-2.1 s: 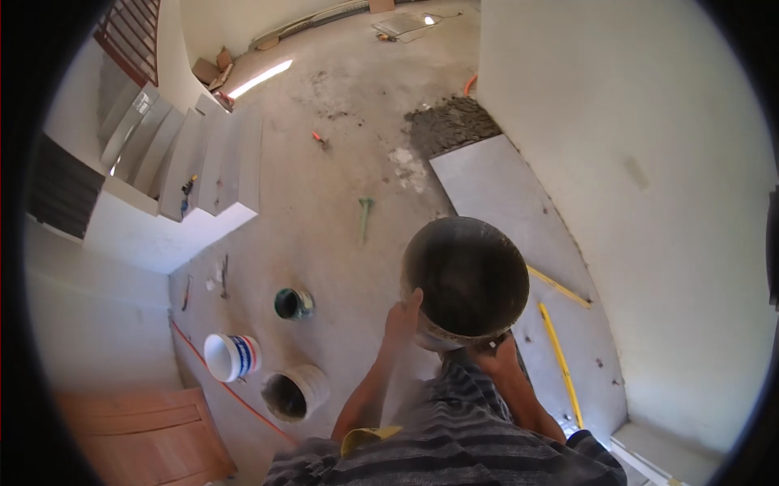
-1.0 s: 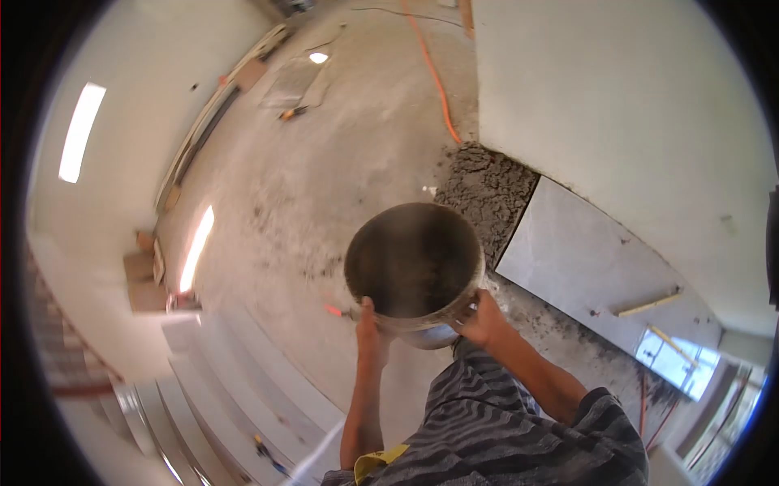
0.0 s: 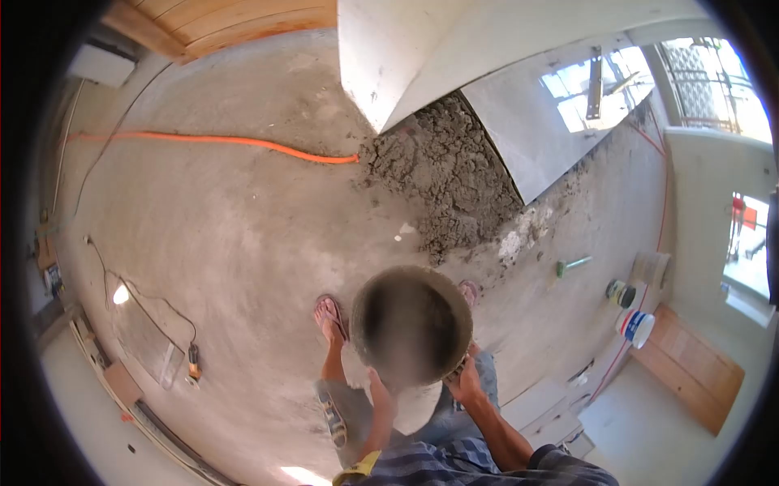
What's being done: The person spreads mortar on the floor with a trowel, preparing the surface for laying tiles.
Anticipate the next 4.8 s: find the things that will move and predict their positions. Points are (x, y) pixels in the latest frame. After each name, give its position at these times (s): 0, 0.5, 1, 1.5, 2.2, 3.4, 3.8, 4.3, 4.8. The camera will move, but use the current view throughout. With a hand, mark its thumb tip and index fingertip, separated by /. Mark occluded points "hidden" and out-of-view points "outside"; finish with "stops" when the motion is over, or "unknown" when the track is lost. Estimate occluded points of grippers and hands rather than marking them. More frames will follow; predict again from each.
large mortar-stained white bucket with blue and red label: (411, 326) (396, 295) (403, 294) (426, 307) (417, 270) (408, 210) (358, 225) (528, 293) (590, 331)
left hand: (368, 370)/(383, 362) (374, 293)/(368, 298) (411, 297)/(401, 276) (434, 288)/(422, 264) (388, 217)/(377, 221) unknown
right hand: (467, 353)/(451, 349) (439, 302)/(434, 300) (426, 349)/(415, 350) (447, 360)/(438, 362) (464, 302)/(456, 299) (373, 270)/(394, 224) (394, 221)/(402, 197) (543, 341)/(542, 331) (472, 368)/(474, 377)

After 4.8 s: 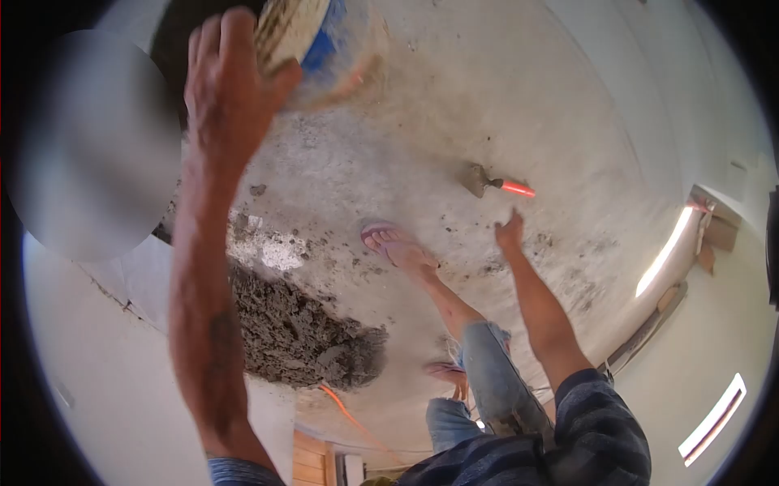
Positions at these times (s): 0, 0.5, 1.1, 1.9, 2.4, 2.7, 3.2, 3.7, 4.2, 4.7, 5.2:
large mortar-stained white bucket with blue and red label: (286, 49) (309, 29) stops
trowel with orange handle: (493, 183) (468, 188) (380, 421) (355, 401) (348, 346) (341, 352) (327, 344) (325, 342) (357, 360) (374, 377) (348, 388)
left hand: (282, 57)/(258, 29) (353, 151)/(337, 111) (394, 435)/(388, 425) (369, 401)/(371, 401) (366, 347)/(363, 349) (357, 348)/(356, 350) (344, 342)/(342, 342) (342, 336)/(341, 338) (371, 354)/(372, 354) (386, 381)/(389, 381) (352, 391)/(357, 390)
right hand: (494, 223)/(514, 204) (483, 202)/(486, 190) (409, 433)/(404, 416) (439, 424)/(431, 418) (305, 438)/(290, 427) (331, 469)/(310, 464) (370, 485)/(349, 483) (379, 484)/outside outside (357, 476)/(332, 470) (314, 455)/(293, 453)

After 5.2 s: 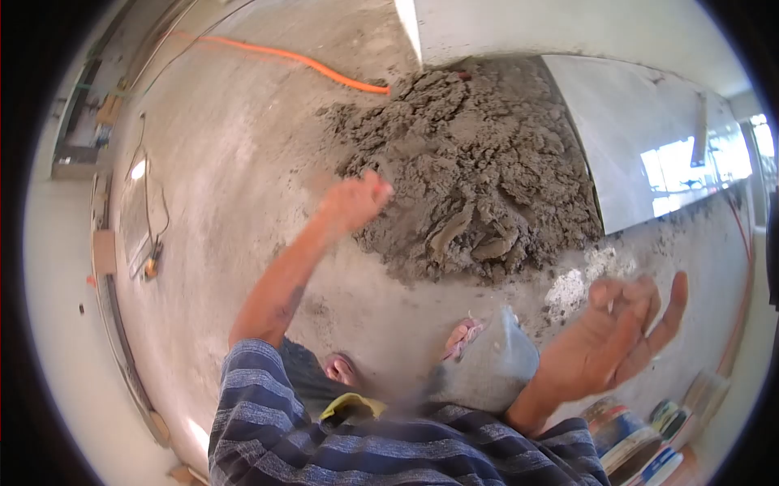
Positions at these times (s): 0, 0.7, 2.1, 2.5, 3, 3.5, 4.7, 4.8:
trowel with orange handle: (393, 185) (384, 119) (368, 80) (372, 226) (374, 76) (406, 90) (363, 62) (337, 44)
left hand: (390, 195)/(372, 189) (364, 146)/(352, 137) (343, 74)/(332, 67) (342, 209)/(352, 206) (351, 81)/(351, 77) (388, 88)/(389, 88) (343, 69)/(346, 65) (325, 57)/(324, 54)
right hand: (634, 309)/(674, 270) (581, 148)/(593, 127) (522, 433)/(545, 441) (392, 251)/(423, 242) (431, 298)/(446, 292) (449, 277)/(466, 269) (449, 317)/(460, 312) (453, 316)/(464, 313)

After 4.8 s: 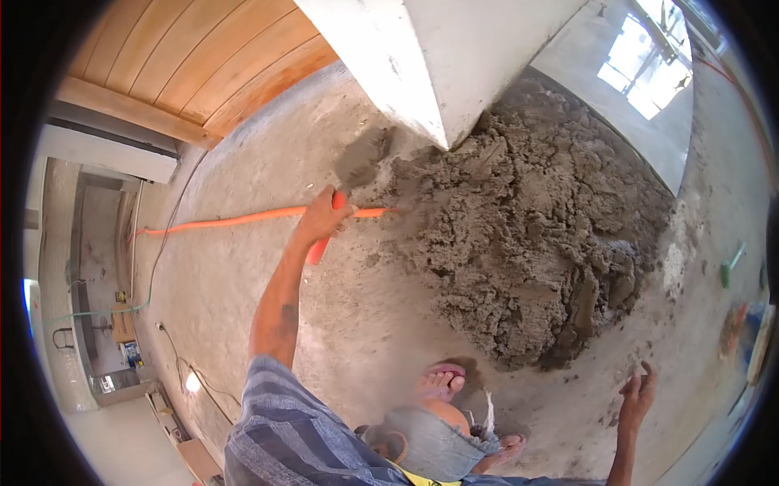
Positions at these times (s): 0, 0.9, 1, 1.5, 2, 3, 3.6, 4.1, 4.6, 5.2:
trowel with orange handle: (349, 182) (404, 190) (406, 177) (376, 178) (387, 175) (527, 269) (588, 309) (482, 248) (521, 259) (378, 224)
left hand: (350, 207)/(342, 202) (390, 218)/(379, 210) (400, 204)/(388, 196) (354, 191)/(354, 183) (369, 189)/(370, 181) (509, 314)/(493, 302) (573, 322)/(546, 308) (473, 266)/(448, 268) (509, 273)/(485, 274) (385, 254)/(374, 247)
right hand: (639, 374)/(641, 364) (645, 365)/(646, 358) (648, 373)/(649, 364) (654, 397)/(652, 389) (652, 400)/(652, 390) (673, 423)/(673, 410) (670, 415)/(671, 401) (662, 405)/(662, 392) (644, 379)/(643, 365) (683, 402)/(687, 388)

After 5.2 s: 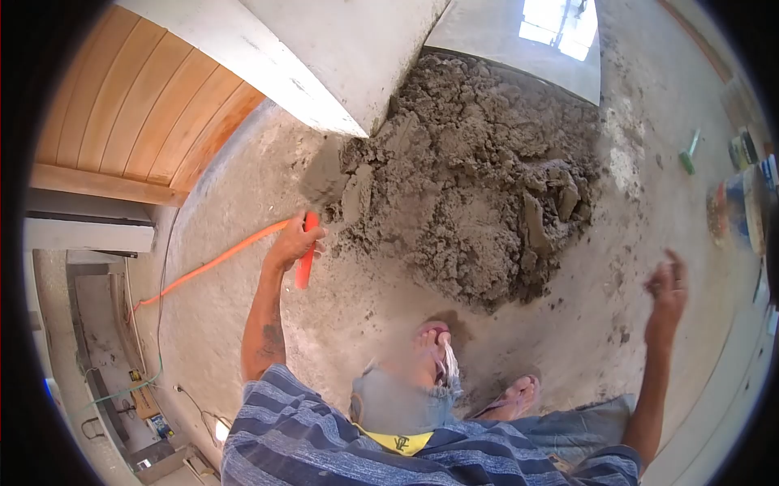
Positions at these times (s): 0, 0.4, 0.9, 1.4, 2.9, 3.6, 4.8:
trowel with orange handle: (315, 204) (348, 205) (386, 150) (400, 245) (535, 258) (586, 178) (529, 175)
left hand: (326, 224)/(319, 225) (340, 239)/(333, 229) (375, 182)/(368, 173) (416, 272)/(403, 272) (527, 302)/(507, 294) (581, 194)/(564, 182) (524, 198)/(503, 195)
right hand: (665, 267)/(665, 253) (629, 335)/(636, 332) (624, 307)/(636, 311) (627, 303)/(641, 310) (613, 296)/(629, 293) (610, 285)/(627, 285) (608, 285)/(627, 284)

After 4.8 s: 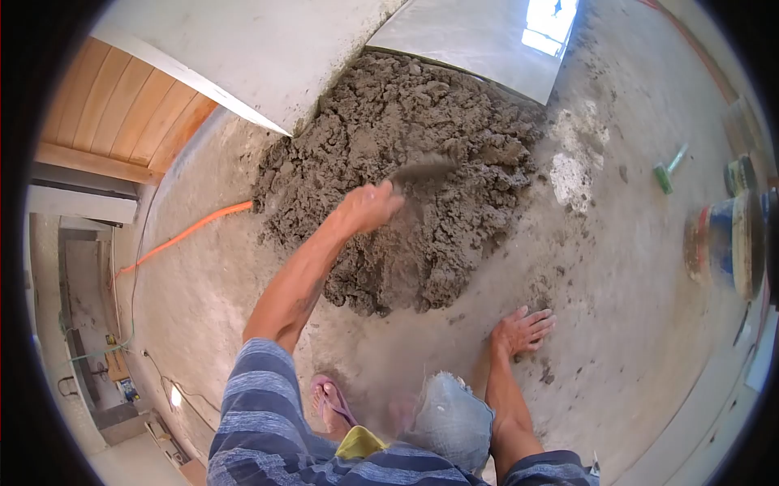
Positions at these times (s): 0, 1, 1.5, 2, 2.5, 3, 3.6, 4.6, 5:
trowel with orange handle: (414, 177) (376, 284) (372, 322) (374, 251) (324, 242) (347, 225) (361, 135) (335, 137) (337, 140)
left hand: (401, 201)/(384, 197) (354, 301)/(344, 294) (356, 349)/(343, 336) (350, 279)/(337, 272) (299, 282)/(288, 266) (331, 249)/(325, 241) (341, 146)/(324, 155) (331, 143)/(332, 164) (331, 152)/(329, 174)
right hand: (525, 309)/(550, 311) (523, 309)/(547, 314) (522, 311)/(546, 314) (523, 312)/(547, 314) (536, 295)/(557, 311) (535, 292)/(556, 310) stops

